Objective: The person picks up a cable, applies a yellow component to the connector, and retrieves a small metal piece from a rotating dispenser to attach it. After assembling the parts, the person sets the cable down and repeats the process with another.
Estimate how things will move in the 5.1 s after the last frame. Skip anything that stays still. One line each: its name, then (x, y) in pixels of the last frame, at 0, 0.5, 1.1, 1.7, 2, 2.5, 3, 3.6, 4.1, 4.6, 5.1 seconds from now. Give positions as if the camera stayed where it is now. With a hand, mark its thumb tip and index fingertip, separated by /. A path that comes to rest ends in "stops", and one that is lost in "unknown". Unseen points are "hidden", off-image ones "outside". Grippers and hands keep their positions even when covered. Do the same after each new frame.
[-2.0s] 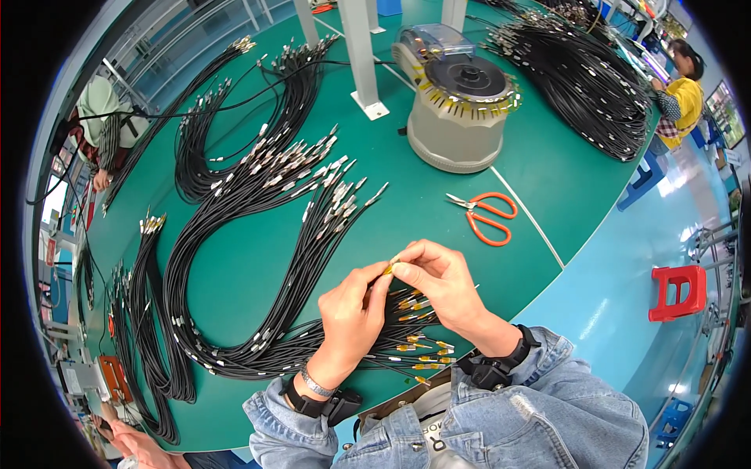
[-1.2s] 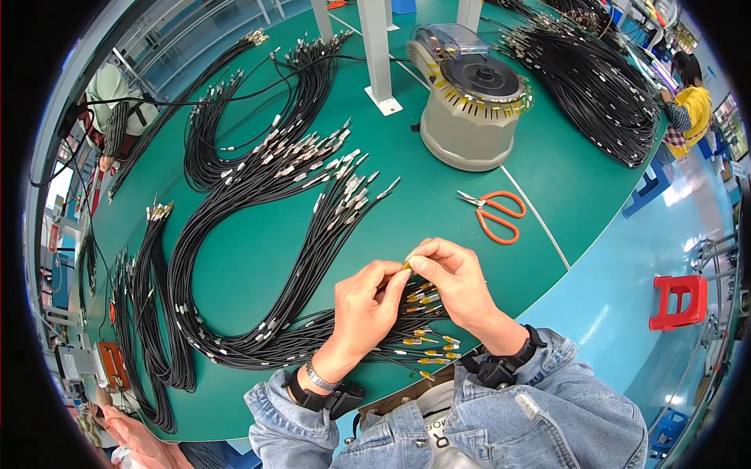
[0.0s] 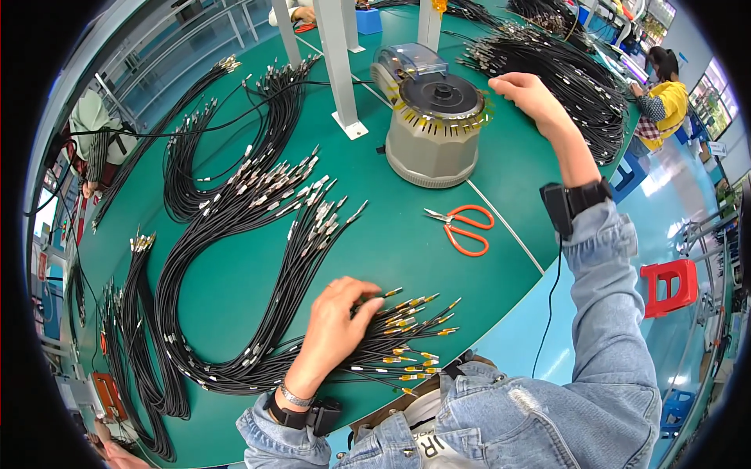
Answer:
black cable with metal connector: hidden hidden hidden hidden (285, 261) (329, 231) (373, 280) (372, 279) (373, 280) (373, 280) (391, 264)
yellow tape piece: hidden hidden (479, 93) (492, 126) (426, 213) (402, 238) (388, 266) stops
left hand: (378, 306)/(373, 296) (295, 271)/(285, 263) (288, 278)/(281, 274) (290, 277)/(281, 276) (279, 271)/(272, 271) (328, 246)/(324, 239) (381, 275)/(378, 265) (380, 276)/(375, 267) (381, 276)/(377, 270) (383, 277)/(378, 271) (379, 278)/(387, 257)
right hand: (492, 83)/(491, 86) (496, 68)/(495, 74) (481, 89)/(481, 91) (498, 120)/(495, 134) (436, 201)/(433, 216) (409, 247)/(409, 246) (392, 277)/(396, 273) (391, 274)/(394, 273) stops

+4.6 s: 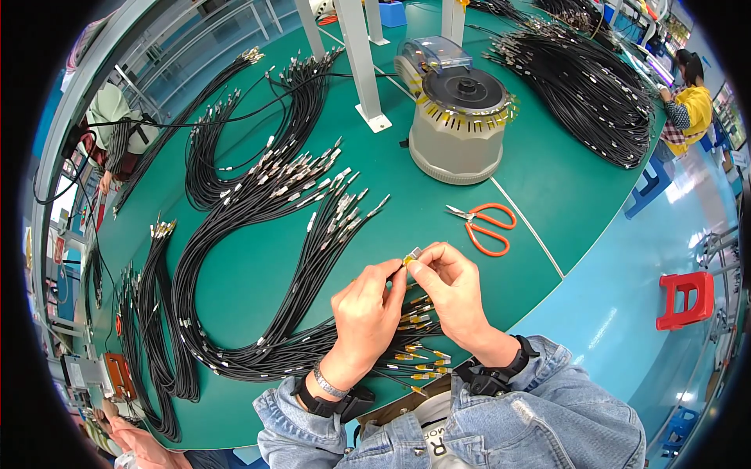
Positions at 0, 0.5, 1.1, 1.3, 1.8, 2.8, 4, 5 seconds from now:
orange-handled scissors: (482, 225) (482, 225) (482, 225) (482, 225) (477, 231) (468, 340) (456, 220) (464, 222)
black cable with metal connector: (392, 276) (411, 260) (390, 276) (398, 285) (411, 312) (418, 344) (392, 276) (389, 274)
yellow tape piece: (408, 260) (409, 262) (409, 264) (416, 273) hidden hidden (404, 269) (402, 269)
left hand: (402, 272)/(397, 266) (398, 274)/(407, 253) (399, 274)/(397, 263) (400, 290)/(394, 284) (401, 313)/(400, 311) (408, 343)/(401, 344) (388, 280)/(387, 276) (390, 276)/(384, 279)
right hand: (413, 266)/(415, 268) (415, 268)/(416, 270) (419, 270)/(414, 266) (454, 256)/(450, 244) (491, 243)/(477, 215) (471, 350)/(447, 326) (457, 225)/(454, 202) (409, 278)/(409, 279)

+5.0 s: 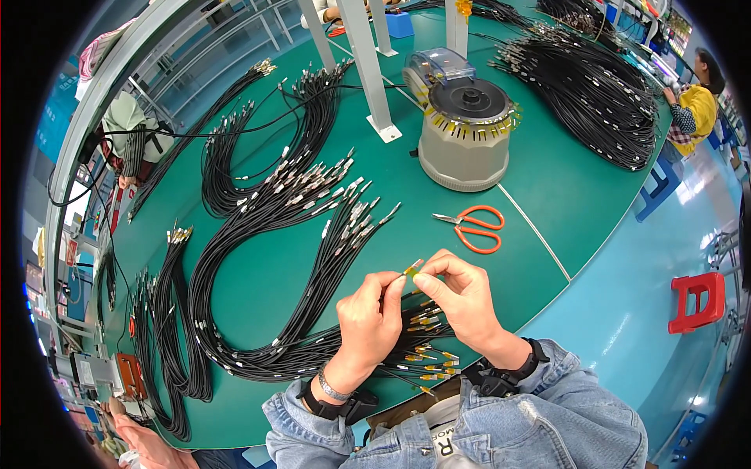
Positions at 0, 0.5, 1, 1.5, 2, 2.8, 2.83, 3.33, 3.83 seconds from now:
black cable with metal connector: (399, 277) (406, 279) (409, 286) (406, 289) (414, 286) hidden hidden hidden hidden
black cable with metal connector: hidden hidden hidden hidden hidden hidden hidden (329, 251) (372, 271)
yellow tape piece: hidden hidden hidden hidden hidden hidden hidden (518, 83) (435, 245)
left hand: (400, 279)/(394, 282) (401, 282)/(400, 288) (400, 280)/(409, 301) (401, 280)/(413, 298) (413, 286)/(417, 296) (336, 256)/(328, 248) (335, 257)/(327, 250) (337, 252)/(332, 253) (381, 268)/(379, 264)
right hand: (418, 281)/(418, 282) (418, 281)/(416, 283) (417, 284)/(418, 282) (418, 279)/(415, 275) (425, 277)/(417, 278) (524, 90)/(520, 92) (521, 93)/(518, 96) (522, 80)/(523, 87) (441, 249)/(440, 249)

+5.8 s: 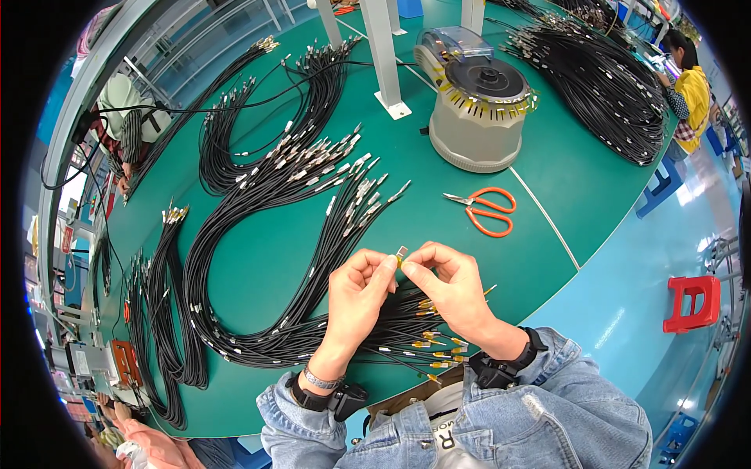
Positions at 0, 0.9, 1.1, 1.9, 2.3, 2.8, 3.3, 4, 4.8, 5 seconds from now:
black cable with metal connector: (394, 265) (401, 260) (397, 258) (391, 263) (393, 267) (392, 271) (392, 279) (394, 283) (402, 269) (393, 282)
left hand: (392, 259)/(394, 267) (392, 265)/(393, 254) (386, 264)/(392, 253) (390, 267)/(386, 265) (390, 267)/(388, 270) (386, 265)/(393, 284) (388, 270)/(394, 296) (390, 277)/(390, 304) (405, 273)/(398, 273) (403, 276)/(396, 271)
right hand: (408, 267)/(407, 268) (414, 264)/(409, 262) (413, 264)/(406, 260) (409, 265)/(405, 268) (408, 265)/(405, 268) (405, 272)/(404, 272) (404, 280)/(404, 272) (400, 285)/(399, 284) (414, 259)/(413, 265) (423, 270)/(424, 274)

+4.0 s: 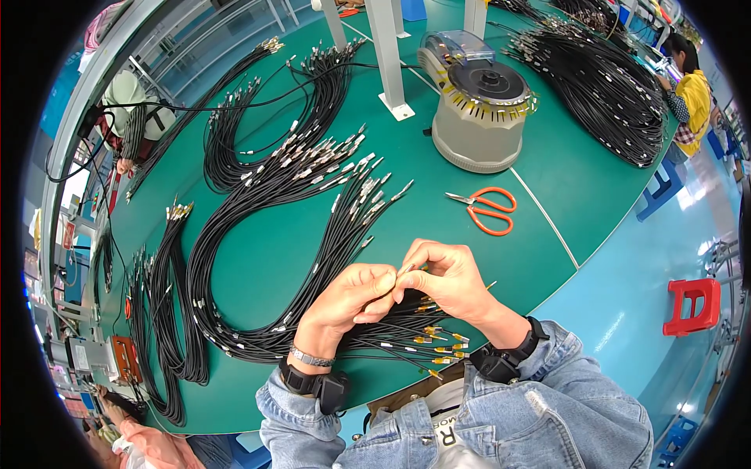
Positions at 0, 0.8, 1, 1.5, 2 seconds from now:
black cable with metal connector: (397, 278) (405, 266) (395, 278) (411, 275) (404, 263)
yellow tape piece: hidden hidden hidden (426, 268) (418, 253)
left hand: (393, 272)/(393, 299) (408, 269)/(400, 269) (405, 272)/(398, 267) (400, 281)/(392, 276) (398, 275)/(391, 271)
right hand: (403, 280)/(402, 279) (416, 255)/(415, 262) (425, 267)/(426, 270) (550, 95)/(546, 97) (551, 75)/(546, 80)

